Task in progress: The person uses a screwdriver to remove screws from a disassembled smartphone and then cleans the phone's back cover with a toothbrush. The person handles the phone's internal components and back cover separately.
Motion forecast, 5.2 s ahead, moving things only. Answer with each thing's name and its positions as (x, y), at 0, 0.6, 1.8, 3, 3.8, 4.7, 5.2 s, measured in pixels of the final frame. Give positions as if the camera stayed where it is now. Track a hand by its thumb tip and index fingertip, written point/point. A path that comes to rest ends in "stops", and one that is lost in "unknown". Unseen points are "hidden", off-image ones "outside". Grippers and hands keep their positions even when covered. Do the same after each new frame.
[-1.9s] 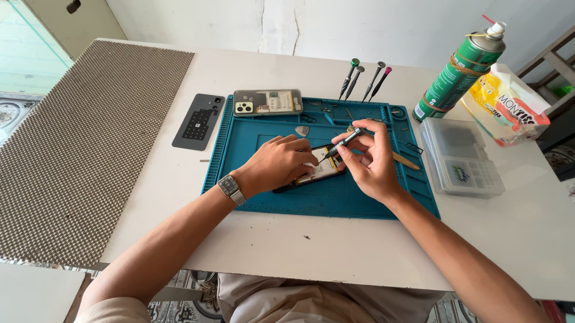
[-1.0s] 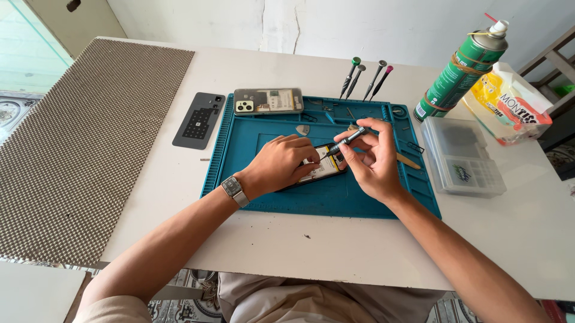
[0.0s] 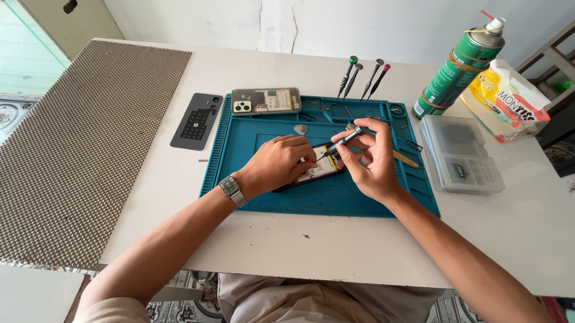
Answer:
dark precision screwdriver: (341, 143) (362, 131) (347, 140) stops
disassembled smartphone with exposed battery: (313, 165) (309, 165) (312, 164) (312, 163) (308, 163) (304, 157) (304, 157)
left hand: (316, 167)/(309, 161) (311, 188)/(310, 151) (322, 182)/(319, 161) (321, 171)/(319, 166) (314, 184)/(311, 141) (308, 176)/(304, 152) (308, 176)/(303, 155)
right hand: (341, 148)/(356, 125) (358, 133)/(372, 110) (349, 138)/(362, 119) (351, 138)/(366, 117) (351, 135)/(364, 117) (348, 135)/(360, 116) (346, 140)/(354, 121)

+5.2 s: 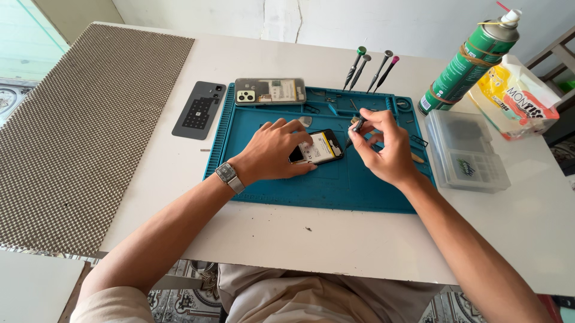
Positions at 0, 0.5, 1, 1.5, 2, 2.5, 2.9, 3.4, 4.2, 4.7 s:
dark precision screwdriver: (355, 129) (353, 127) (352, 129) (352, 129) (349, 132) (346, 135) (327, 150) (340, 139) (341, 140) (349, 131)
left hand: (312, 169)/(307, 147) (312, 168)/(308, 146) (312, 169)/(307, 147) (312, 170)/(307, 147) (312, 176)/(297, 154) (312, 175)/(300, 161) (313, 175)/(302, 164) (316, 166)/(312, 153) (312, 157)/(308, 153) (318, 165)/(313, 142)
right hand: (353, 133)/(362, 114) (348, 136)/(353, 119) (347, 141)/(354, 115) (343, 141)/(351, 121) (342, 146)/(352, 117) (344, 144)/(355, 123) (326, 158)/(339, 142) (341, 145)/(362, 128) (342, 146)/(363, 128) (348, 137)/(367, 119)

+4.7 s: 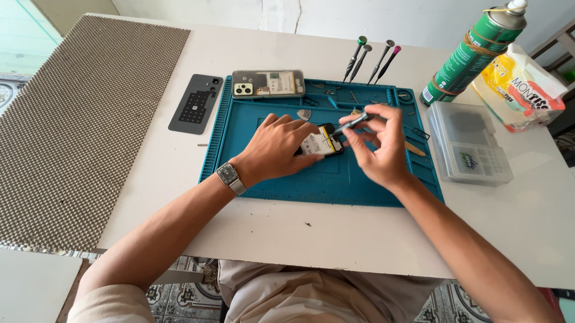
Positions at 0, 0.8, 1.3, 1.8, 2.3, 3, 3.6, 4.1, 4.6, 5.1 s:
left hand: (318, 160)/(312, 136) (314, 165)/(310, 136) (315, 165)/(310, 135) (314, 165)/(309, 137) (314, 166)/(309, 136) (255, 87)/(247, 101) (159, 48)/(172, 70) (158, 59)/(171, 79) (166, 65)/(172, 82) (215, 92)/(192, 73)
right hand: (348, 131)/(368, 112) (350, 126)/(364, 103) (355, 124)/(370, 100) (352, 127)/(365, 103) (351, 129)/(358, 113) (349, 130)/(359, 120) (352, 133)/(355, 122) (354, 135)/(355, 115) (348, 139)/(353, 113) (341, 145)/(351, 114)

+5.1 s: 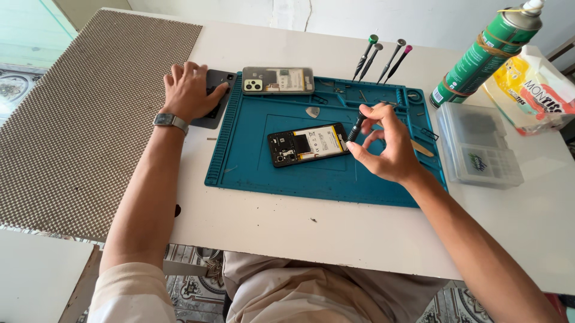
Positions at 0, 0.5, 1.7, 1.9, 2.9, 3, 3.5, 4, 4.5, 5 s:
dark precision screwdriver: (356, 128) (366, 127) (362, 118) (350, 127) stops
gray phone back cover: (213, 100) (206, 85) (282, 80) (272, 76) (291, 103) (293, 104) (306, 114) (311, 123) (345, 155) (344, 161)
small gray pry pick: (313, 111) (313, 111) (313, 111) (313, 111) hidden hidden hidden hidden (370, 135) (364, 143)
left hand: (224, 88)/(202, 69) (205, 59)/(177, 39) (263, 62)/(254, 48) (253, 53)/(249, 49) (281, 70)/(290, 66) (283, 72)/(292, 68) (302, 102)/(299, 76) (307, 104)/(307, 95) (333, 137)/(334, 132) (335, 142)/(339, 140)
right hand: (350, 144)/(361, 114) (349, 143)/(361, 114) (362, 133)/(348, 124) (336, 124)/(334, 115) (311, 112)/(314, 107) (315, 111)/(318, 109) (316, 112)/(317, 108) (335, 84)/(334, 88) (378, 130)/(375, 135) (372, 140)/(370, 140)

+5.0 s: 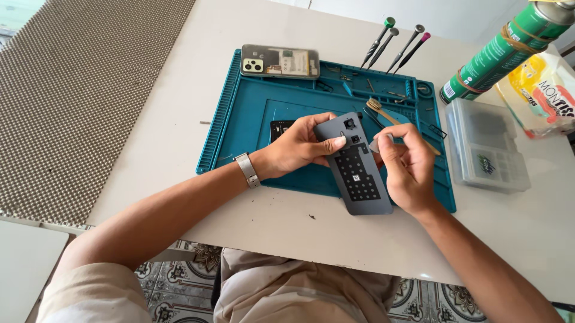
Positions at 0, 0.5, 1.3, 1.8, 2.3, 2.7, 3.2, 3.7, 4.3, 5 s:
gray phone back cover: (353, 164) (350, 165) (334, 155) (335, 150) (335, 151) (334, 151) (334, 152) (335, 149) (346, 125) (344, 123)
small gray pry pick: (375, 145) (374, 145) (356, 153) (353, 155) (353, 160) (350, 159) (350, 175) (349, 178) (357, 154) (350, 160)
left hand: (342, 141)/(346, 138) (345, 138)/(349, 136) (349, 148)/(350, 145) (347, 145)/(346, 142) (347, 145)/(344, 143) (346, 146)/(345, 144) (347, 146)/(344, 144) (348, 146)/(346, 139) (349, 155)/(348, 147) (346, 151)/(345, 141)
right hand: (382, 141)/(379, 141) (380, 142)/(379, 139) (359, 154)/(362, 157) (355, 156)/(356, 157) (353, 158)/(356, 161) (351, 159)/(355, 163) (350, 176)/(355, 178) (350, 178)/(353, 179) (360, 154)/(362, 155) (353, 163)/(357, 161)

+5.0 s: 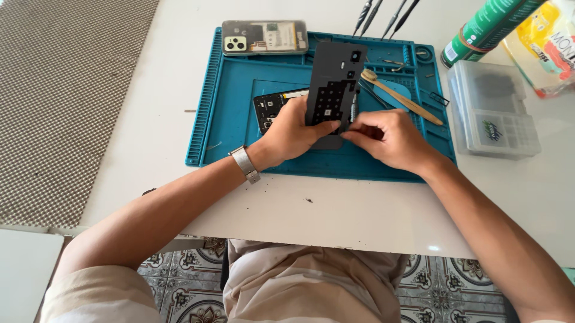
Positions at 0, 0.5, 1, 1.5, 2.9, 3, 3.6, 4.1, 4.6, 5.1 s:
gray phone back cover: (334, 95) (336, 95) (335, 95) (334, 95) (313, 81) (331, 96) (336, 103) stops
small gray pry pick: (343, 135) (343, 138) (343, 138) (340, 140) (364, 117) (356, 122) (352, 124) (353, 115) (344, 143) (347, 141)
left hand: (338, 125)/(336, 115) (339, 125)/(336, 116) (338, 125)/(334, 117) (337, 125)/(335, 115) (331, 109)/(333, 102) (335, 125)/(336, 120) (335, 135)/(331, 130) (332, 136)/(329, 133) (334, 137)/(332, 133) (335, 136)/(333, 131)
right hand: (346, 138)/(351, 135) (346, 139)/(351, 139) (344, 141)/(348, 138) (341, 142)/(347, 139) (366, 119)/(371, 120) (360, 121)/(365, 118) (356, 119)/(362, 123) (357, 116)/(360, 120) (351, 137)/(352, 136) (350, 142)/(358, 142)

